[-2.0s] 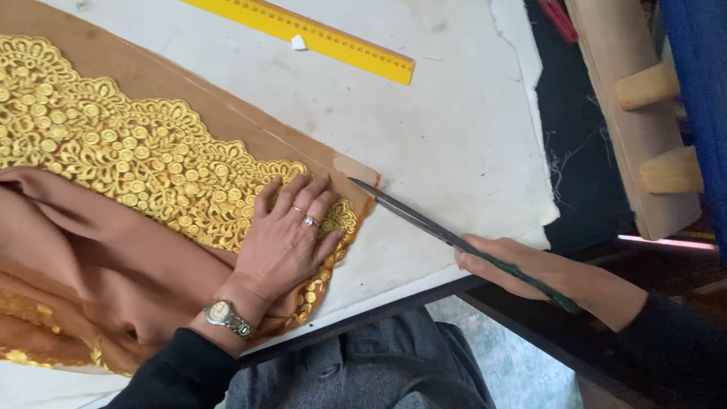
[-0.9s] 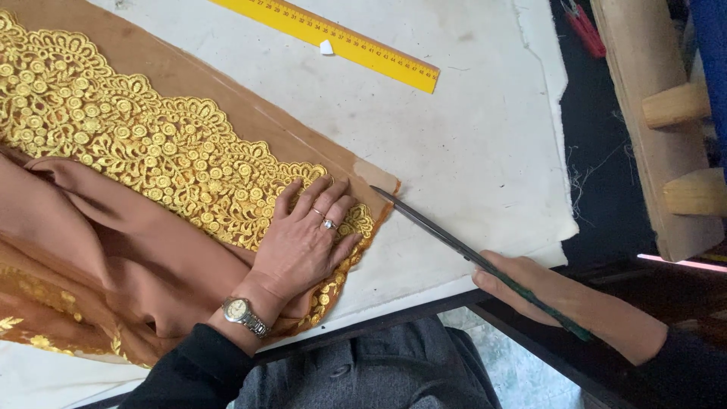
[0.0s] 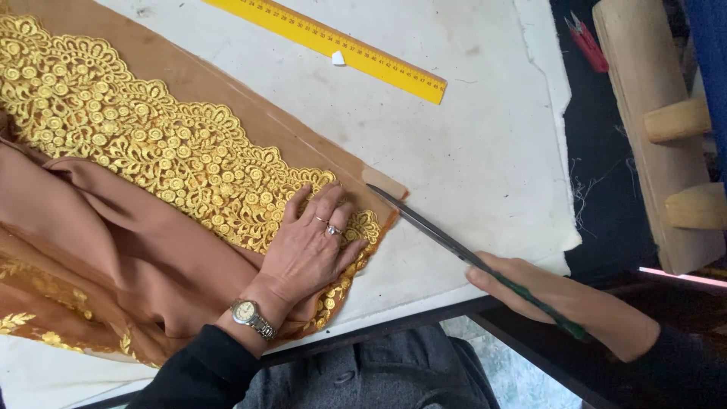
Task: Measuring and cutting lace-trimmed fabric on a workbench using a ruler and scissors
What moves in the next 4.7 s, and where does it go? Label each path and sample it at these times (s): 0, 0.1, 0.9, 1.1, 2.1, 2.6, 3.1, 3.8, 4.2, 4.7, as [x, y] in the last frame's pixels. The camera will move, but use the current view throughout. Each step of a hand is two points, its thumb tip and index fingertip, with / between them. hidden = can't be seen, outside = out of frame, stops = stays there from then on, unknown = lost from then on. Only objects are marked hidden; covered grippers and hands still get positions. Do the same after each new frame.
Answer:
large green-handled scissors: [475, 261] [467, 258] [447, 246] [435, 238] [410, 219] [405, 211] [382, 191] [365, 184] [338, 173] [341, 172]
brown garment with gold lace: [153, 204] [150, 204] [125, 200] [126, 204] [79, 199] [61, 196] [28, 179] outside outside outside
left hand: [367, 241]/[351, 204] [362, 245]/[351, 212] [364, 245]/[347, 215] [364, 245]/[345, 215] [255, 148]/[236, 108] [251, 147]/[235, 100] [250, 140]/[233, 94] [241, 140]/[219, 93] [237, 144]/[211, 97] [191, 102]/[186, 72]
right hand: [468, 272]/[472, 288] [462, 266]/[468, 285] [433, 253]/[451, 275] [419, 237]/[443, 264] [391, 218]/[409, 240] [391, 221]/[421, 242] [366, 198]/[366, 198] [351, 193]/[354, 199] [318, 179]/[327, 179] [328, 183]/[340, 200]

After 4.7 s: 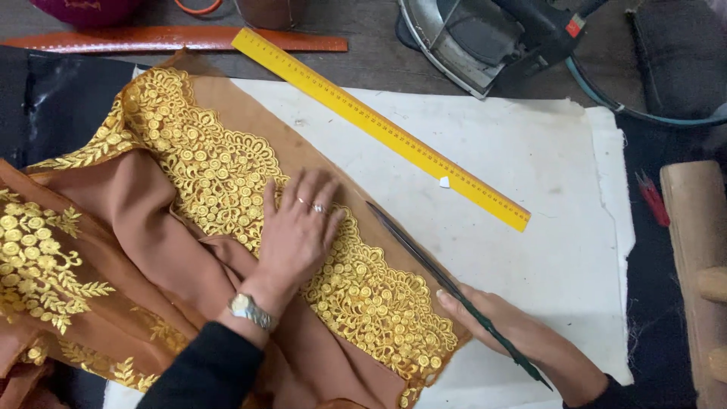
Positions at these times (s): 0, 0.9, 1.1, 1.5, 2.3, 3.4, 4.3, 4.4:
large green-handled scissors: [449, 286] [432, 267] [418, 253] [414, 248] [383, 222] [591, 256] [597, 244] [597, 244]
brown garment with gold lace: [199, 250] [195, 244] [194, 244] [192, 245] [187, 243] [233, 234] [238, 268] [236, 272]
thin strip of sheer brown fabric: hidden hidden hidden hidden hidden [483, 224] [527, 146] [523, 144]
left hand: [345, 212]/[337, 180] [324, 206]/[317, 174] [324, 206]/[311, 174] [325, 207]/[314, 177] [324, 206]/[312, 178] [491, 187]/[483, 191] [280, 364]/[283, 353] [276, 372]/[278, 354]
right hand: [440, 297]/[439, 307] [423, 277]/[434, 296] [403, 259]/[425, 280] [403, 247]/[416, 270] [369, 218]/[385, 249] [573, 283]/[604, 269] [531, 207]/[529, 210] [546, 170]/[550, 174]

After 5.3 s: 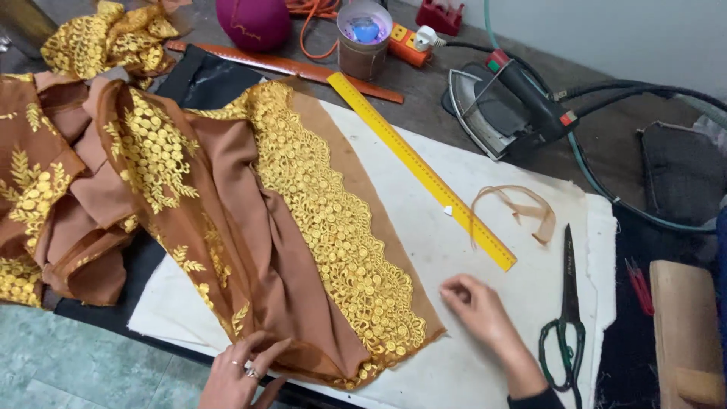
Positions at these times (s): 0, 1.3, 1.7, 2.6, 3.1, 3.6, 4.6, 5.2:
brown garment with gold lace: [227, 222] [139, 157] [86, 160] [130, 177] [67, 153] [172, 199] [217, 237] [216, 239]
left hand: [284, 374]/[286, 340] [55, 231]/[12, 212] [38, 218]/[37, 214] [43, 134]/[85, 102] unknown
right hand: [443, 293]/[441, 290] [367, 121]/[363, 106] [175, 165]/[184, 114] [109, 49]/[68, 2] [162, 338]/[181, 339] [435, 242]/[430, 244] [432, 263]/[428, 259] [413, 333]/[432, 302]

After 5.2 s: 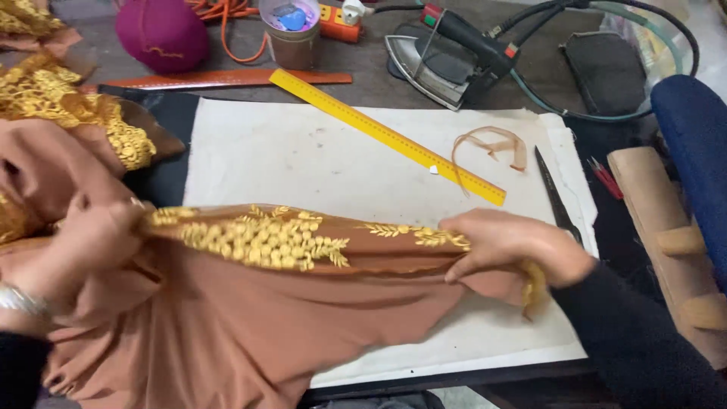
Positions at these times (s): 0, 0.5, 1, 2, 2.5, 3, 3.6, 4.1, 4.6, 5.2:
brown garment with gold lace: [216, 273] [156, 169] [184, 297] [235, 277] [305, 274] [272, 253] [247, 211] [266, 218] [255, 217] [233, 209]
right hand: [449, 284]/[454, 251] [519, 29]/[537, 28] [439, 304]/[425, 311] [535, 254]/[529, 250] [481, 302]/[490, 311] [523, 272]/[516, 278] [511, 275]/[498, 278] [485, 273]/[481, 264] [451, 232]/[445, 222] [431, 235]/[428, 208]

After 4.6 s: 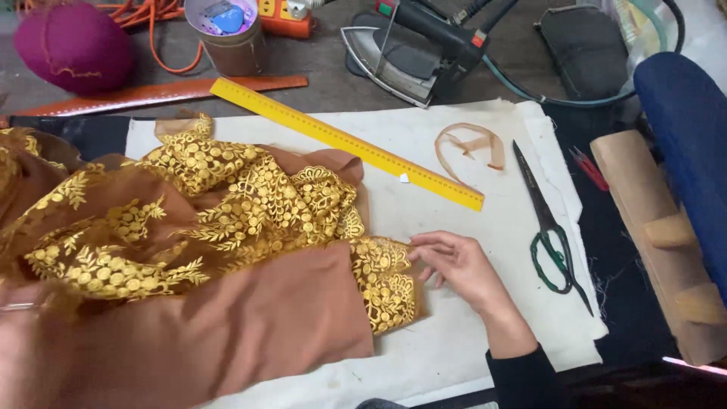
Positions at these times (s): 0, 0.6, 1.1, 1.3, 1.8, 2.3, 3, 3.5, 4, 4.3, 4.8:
brown garment with gold lace: [193, 261] [170, 252] [119, 249] [23, 223] [134, 257] [106, 260] [158, 258] [183, 237] [215, 238] [142, 211] [124, 245]
right hand: [419, 253]/[412, 240] [402, 251]/[396, 221] [383, 211]/[375, 196] [424, 126]/[428, 96] [399, 249]/[396, 241] [301, 303]/[286, 263] [293, 317]/[287, 316] [282, 304]/[276, 304] [329, 255]/[320, 252] [342, 204]/[327, 202] [346, 226]/[333, 222]

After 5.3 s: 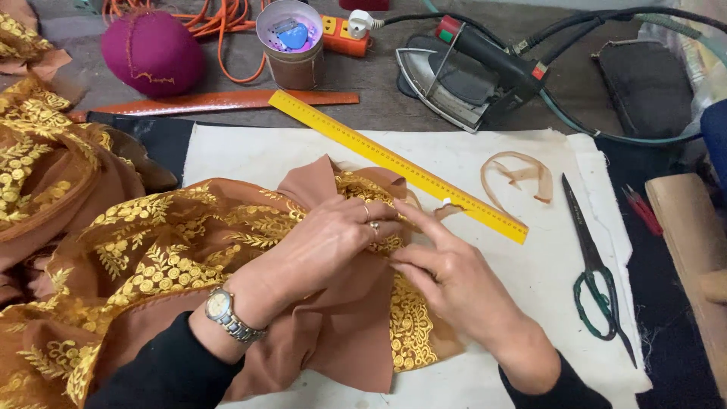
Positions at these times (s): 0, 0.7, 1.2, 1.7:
brown garment with gold lace: [193, 267] [224, 295] [252, 304] [230, 298]
left hand: [373, 251]/[402, 234] [301, 231]/[308, 235] [286, 231]/[312, 222] [257, 297]/[249, 292]
right hand: [396, 265]/[391, 264] [451, 247]/[444, 238] [455, 251]/[447, 241] [460, 243]/[446, 236]

